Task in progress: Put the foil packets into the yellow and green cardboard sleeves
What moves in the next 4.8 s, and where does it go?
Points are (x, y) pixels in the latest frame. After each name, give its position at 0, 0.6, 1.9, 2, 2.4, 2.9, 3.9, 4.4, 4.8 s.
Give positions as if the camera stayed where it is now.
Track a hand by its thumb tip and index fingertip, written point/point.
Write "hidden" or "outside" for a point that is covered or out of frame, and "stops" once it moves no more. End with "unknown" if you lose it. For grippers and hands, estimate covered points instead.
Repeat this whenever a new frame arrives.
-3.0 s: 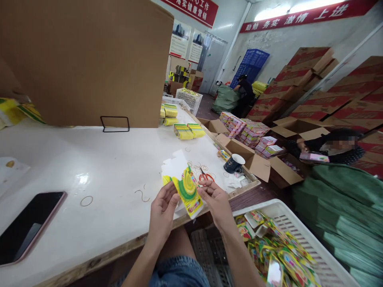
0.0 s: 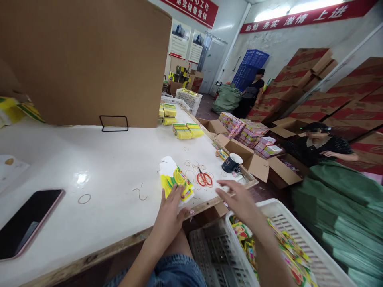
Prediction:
yellow and green cardboard sleeve: (178, 182) (182, 200) (190, 214) (189, 215) (188, 211) (192, 215) hidden hidden hidden
yellow and green cardboard sleeve: hidden hidden (172, 178) (172, 178) (172, 178) (172, 178) (185, 189) (185, 204) (184, 203)
left hand: (185, 205)/(186, 185) (176, 196)/(181, 183) (187, 211)/(177, 184) (187, 207)/(180, 187) (188, 208)/(186, 188) (192, 210)/(187, 191) (178, 192)/(177, 181) (185, 204)/(188, 188) (183, 197)/(177, 186)
right hand: (218, 188)/(217, 183) (188, 196)/(188, 192) (194, 191)/(189, 187) (201, 185)/(197, 174) (192, 201)/(190, 188) (192, 195)/(187, 187) (197, 189)/(197, 186) (188, 205)/(188, 199) (189, 203)/(191, 209)

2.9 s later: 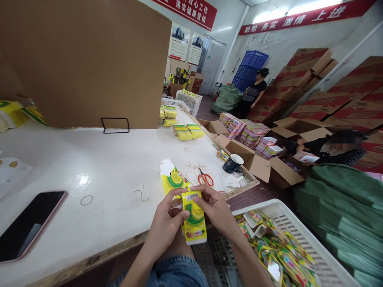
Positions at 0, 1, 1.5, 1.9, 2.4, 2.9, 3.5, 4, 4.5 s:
yellow and green cardboard sleeve: (175, 179) (187, 189) (187, 205) (186, 204) (197, 219) (198, 215) (199, 218) (253, 210) hidden
left hand: (194, 210)/(188, 192) (179, 193)/(178, 182) (186, 205)/(189, 189) (184, 198)/(179, 187) (194, 213)/(187, 198) (194, 208)/(190, 192) (196, 210)/(190, 193) (193, 205)/(192, 190) (185, 204)/(183, 186)
right hand: (193, 196)/(189, 188) (198, 189)/(199, 187) (190, 206)/(189, 200) (190, 204)/(193, 210) (200, 201)/(196, 196) (208, 193)/(197, 189) (198, 203)/(194, 190) (250, 198)/(247, 196) (191, 182)/(193, 184)

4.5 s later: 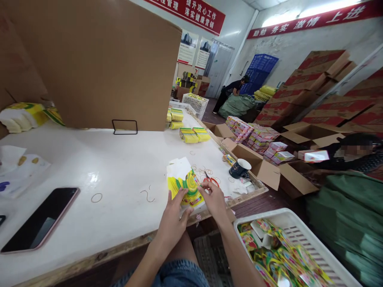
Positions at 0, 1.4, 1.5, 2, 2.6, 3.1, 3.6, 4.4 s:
yellow and green cardboard sleeve: (188, 186) (196, 214) (200, 222) (202, 218) (200, 220) (199, 221) (206, 220) hidden
yellow and green cardboard sleeve: hidden (180, 181) (180, 181) (180, 181) (180, 181) (180, 181) (180, 181) (192, 184)
left hand: (190, 207)/(189, 189) (195, 215)/(187, 193) (198, 221)/(191, 201) (199, 217)/(193, 195) (198, 215)/(192, 192) (198, 217)/(193, 193) (203, 216)/(207, 207) (191, 205)/(189, 189)
right hand: (197, 185)/(198, 187) (204, 206)/(201, 191) (206, 205)/(201, 199) (217, 193)/(209, 185) (199, 211)/(199, 197) (203, 204)/(199, 197) (211, 208)/(208, 207) (199, 185)/(201, 188)

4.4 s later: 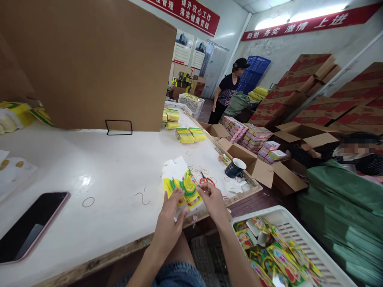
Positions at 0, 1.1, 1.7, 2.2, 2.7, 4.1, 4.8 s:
yellow and green cardboard sleeve: (188, 186) (192, 210) (201, 222) (202, 220) (206, 224) hidden hidden
yellow and green cardboard sleeve: hidden hidden (178, 183) (178, 183) (178, 183) (188, 206) (200, 230)
left hand: (187, 207)/(185, 190) (189, 210)/(177, 186) (199, 219)/(187, 191) (199, 217)/(197, 198) (203, 222)/(198, 201) (187, 200)/(189, 196) (200, 226)/(190, 201)
right hand: (195, 186)/(197, 189) (198, 206)/(200, 186) (205, 202)/(200, 189) (201, 211)/(198, 196) (206, 205)/(202, 200) (194, 208)/(193, 211) (204, 204)/(203, 211)

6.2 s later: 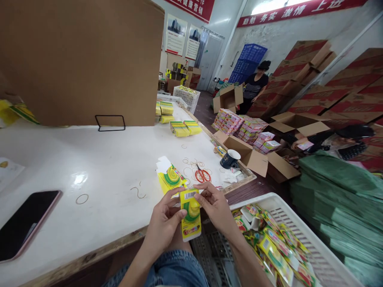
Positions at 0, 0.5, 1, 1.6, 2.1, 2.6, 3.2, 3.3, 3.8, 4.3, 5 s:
yellow and green cardboard sleeve: (171, 176) (171, 176) (179, 181) (182, 196) (182, 199) (191, 216) (191, 210) (190, 210) (192, 214) hidden hidden
yellow and green cardboard sleeve: hidden hidden hidden hidden hidden (170, 176) (170, 176) (170, 176) (170, 176) (173, 179) (178, 197)
left hand: (190, 208)/(186, 187) (193, 210)/(198, 199) (189, 202)/(185, 180) (175, 191)/(185, 182) (180, 192)/(176, 186) (190, 211)/(184, 194) (190, 207)/(187, 189) (190, 208)/(188, 190) (192, 210)/(187, 188) (184, 202)/(184, 183) (171, 194)/(179, 185)
right hand: (196, 194)/(194, 189) (197, 202)/(195, 197) (220, 186)/(219, 183) (190, 193)/(189, 193) (188, 197)/(189, 202) (196, 196)/(192, 194) (201, 196)/(194, 191) (195, 203)/(193, 189) (197, 196)/(192, 189) (229, 191)/(228, 185) (186, 196)/(185, 195)

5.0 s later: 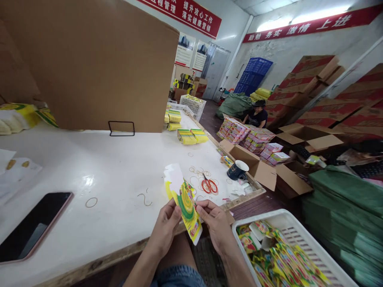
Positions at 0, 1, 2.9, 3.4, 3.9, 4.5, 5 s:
yellow and green cardboard sleeve: (188, 207) (197, 225) (257, 247) (270, 260) stops
yellow and green cardboard sleeve: hidden (177, 186) (177, 186) (181, 188) (189, 188) (194, 209) (203, 216)
left hand: (182, 203)/(189, 194) (196, 221)/(189, 205) unknown
right hand: (196, 207)/(194, 205) (199, 204)/(195, 205) (247, 215)/(245, 217) (191, 191)/(193, 185) (196, 192)/(195, 192) (194, 213)/(193, 214) (202, 211)/(202, 191)

